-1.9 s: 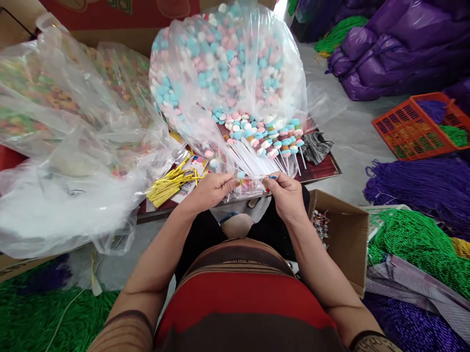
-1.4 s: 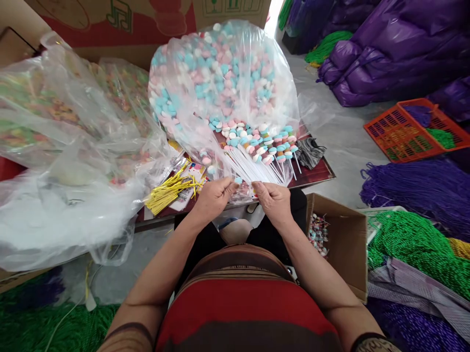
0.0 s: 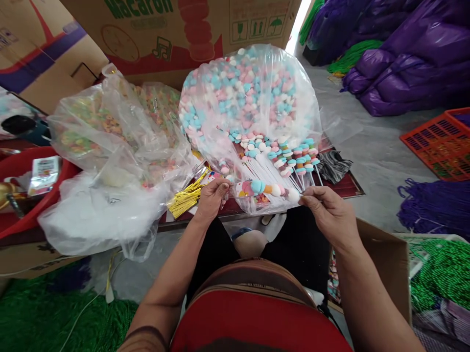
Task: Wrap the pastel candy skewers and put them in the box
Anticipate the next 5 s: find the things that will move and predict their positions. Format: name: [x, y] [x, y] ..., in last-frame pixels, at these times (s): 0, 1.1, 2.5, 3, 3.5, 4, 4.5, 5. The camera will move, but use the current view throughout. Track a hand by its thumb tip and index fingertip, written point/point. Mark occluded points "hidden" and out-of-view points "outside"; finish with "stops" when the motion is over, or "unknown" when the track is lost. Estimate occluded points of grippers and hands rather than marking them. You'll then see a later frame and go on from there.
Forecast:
pastel candy skewer: [274, 191] [267, 197] [249, 179] [255, 171] [257, 176] [259, 175] [303, 205] [273, 186]
clear printed candy wrapper: [239, 188] [249, 195] [243, 172] [253, 166] [255, 173] [258, 172] [305, 204] [274, 185]
left hand: [227, 183]/[229, 187] [206, 185]/[247, 182] [264, 177]/[262, 188] [269, 187]/[258, 200] [258, 185]/[264, 184] [274, 193]/[280, 190] [302, 231]/[288, 238] [261, 208]/[255, 216]
right hand: [303, 196]/[301, 197] [295, 208]/[291, 206] [266, 205]/[263, 206] [271, 203]/[266, 196] [272, 208]/[265, 195] [266, 213]/[261, 217] [288, 209]/[282, 202] [258, 194]/[260, 188]

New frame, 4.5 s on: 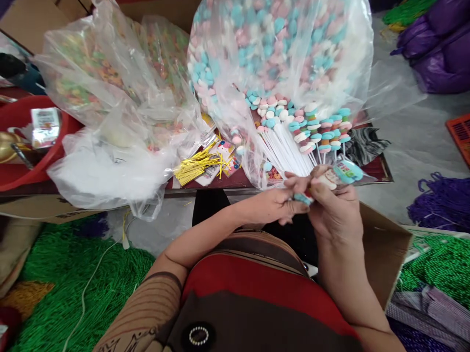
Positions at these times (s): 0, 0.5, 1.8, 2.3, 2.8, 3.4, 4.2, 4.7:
pastel candy skewer: [328, 182] [295, 157] [204, 134] hidden hidden [365, 166] [351, 143] [308, 156]
clear printed candy wrapper: [330, 180] [297, 155] [204, 132] hidden hidden [367, 164] [353, 140] [309, 155]
gold twist tie: hidden hidden [217, 146] [269, 151] [314, 152] [359, 180] [338, 165] [310, 165]
left hand: [321, 209]/[299, 214] [277, 181]/[267, 190] [211, 146]/[210, 150] unknown
right hand: [310, 184]/[300, 177] [276, 164]/[277, 159] [227, 150]/[219, 149] [275, 156]/[270, 158] [321, 160]/[313, 163] [383, 177]/[343, 174] [341, 169]/[337, 167] [323, 156]/[311, 163]

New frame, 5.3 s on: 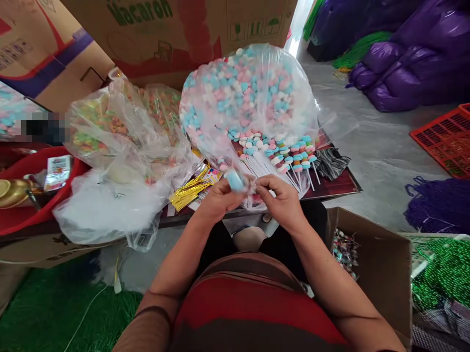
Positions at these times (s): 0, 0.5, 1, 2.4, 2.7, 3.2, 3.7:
pastel candy skewer: [236, 183] [304, 213] hidden hidden hidden hidden hidden
clear printed candy wrapper: [236, 183] [303, 214] hidden hidden hidden hidden hidden
gold twist tie: [253, 186] [315, 198] hidden hidden hidden hidden hidden
pastel candy skewer: hidden hidden hidden [278, 153] [265, 159] [254, 165] [250, 152]
left hand: [251, 190]/[256, 189] [277, 221]/[289, 217] [226, 182]/[231, 181] [207, 191]/[203, 191] [205, 187]/[203, 187] [206, 181]/[204, 183] [216, 174]/[216, 175]
right hand: [257, 186]/[254, 191] [299, 197]/[298, 197] [371, 229]/[366, 229] [271, 179]/[275, 183] [263, 184]/[266, 187] [259, 186]/[261, 190] [248, 176]/[255, 176]

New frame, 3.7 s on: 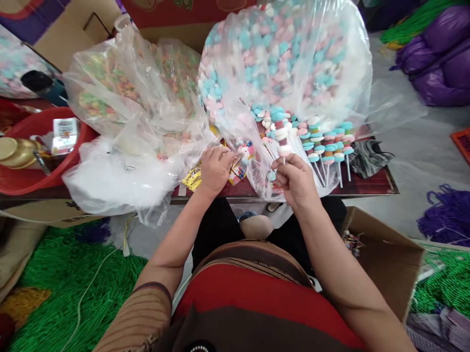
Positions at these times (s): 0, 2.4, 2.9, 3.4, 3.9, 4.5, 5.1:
pastel candy skewer: [281, 133] [333, 165] [366, 137] [314, 144] [288, 163] [350, 195] [329, 197]
clear printed candy wrapper: [236, 158] [267, 168] [276, 174] [278, 184] [284, 191] [268, 180] [277, 182]
left hand: [233, 156]/[232, 157] [247, 166]/[248, 177] [264, 177]/[261, 182] [261, 186]/[263, 187] [274, 182]/[274, 184] [259, 172]/[256, 172] [265, 173]/[264, 174]
right hand: [274, 161]/[282, 163] [341, 189]/[333, 189] [335, 169]/[320, 172] [302, 178]/[297, 174] [285, 187]/[286, 191] [364, 220]/[359, 220] [370, 214]/[358, 211]

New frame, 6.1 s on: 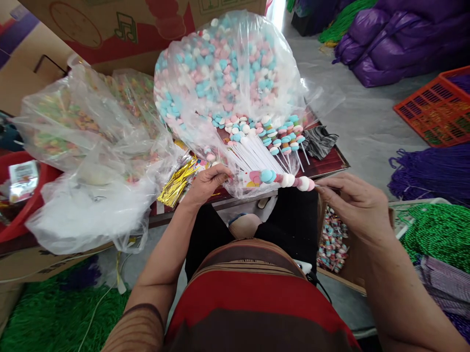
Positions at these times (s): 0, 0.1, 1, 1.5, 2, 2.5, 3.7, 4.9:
pastel candy skewer: [286, 180] [287, 180] [271, 183] [261, 176] [245, 166] [236, 167] [240, 160] [287, 179]
clear printed candy wrapper: [243, 180] [243, 179] [243, 180] [237, 162] [233, 150] [230, 160] [239, 157] [288, 179]
left hand: [229, 176]/[230, 175] [230, 176]/[232, 176] [204, 168]/[238, 165] [251, 169]/[254, 166] [254, 169]/[254, 167] [238, 154]/[243, 155] [247, 159]/[255, 146] [277, 193]/[271, 198]
right hand: [316, 186]/[313, 186] [316, 186]/[313, 186] [299, 193]/[296, 193] [287, 192]/[283, 194] [270, 191]/[266, 190] [260, 193]/[257, 194] [257, 193]/[248, 183] [273, 183]/[276, 175]

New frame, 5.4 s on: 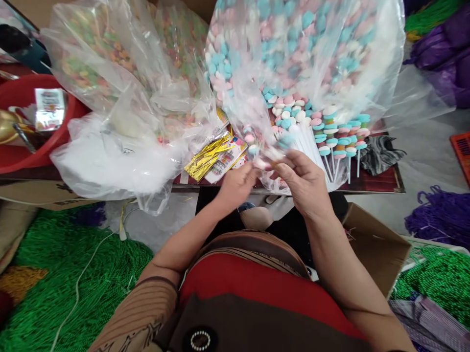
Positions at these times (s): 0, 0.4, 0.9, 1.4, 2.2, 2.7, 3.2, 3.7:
pastel candy skewer: [273, 154] [220, 133] [255, 145] [273, 145] [288, 137] [294, 133] [283, 144] [283, 184]
clear printed candy wrapper: [275, 154] [220, 132] [255, 144] [274, 143] [289, 135] [295, 131] [283, 143] [283, 184]
gold twist tie: [244, 176] [244, 176] [248, 160] [267, 162] [275, 161] [284, 161] [292, 163] [290, 173]
left hand: [267, 166]/[257, 175] [224, 147]/[226, 161] [258, 159]/[251, 167] [268, 153]/[262, 168] [275, 151]/[270, 171] [290, 145]/[287, 133] [266, 128]/[286, 167] [297, 153]/[307, 165]
right hand: [274, 163]/[271, 152] [254, 166]/[255, 171] [259, 166]/[257, 170] [270, 164]/[269, 169] [276, 161]/[272, 164] [286, 163]/[280, 166] [295, 160]/[286, 162] [298, 176]/[293, 176]

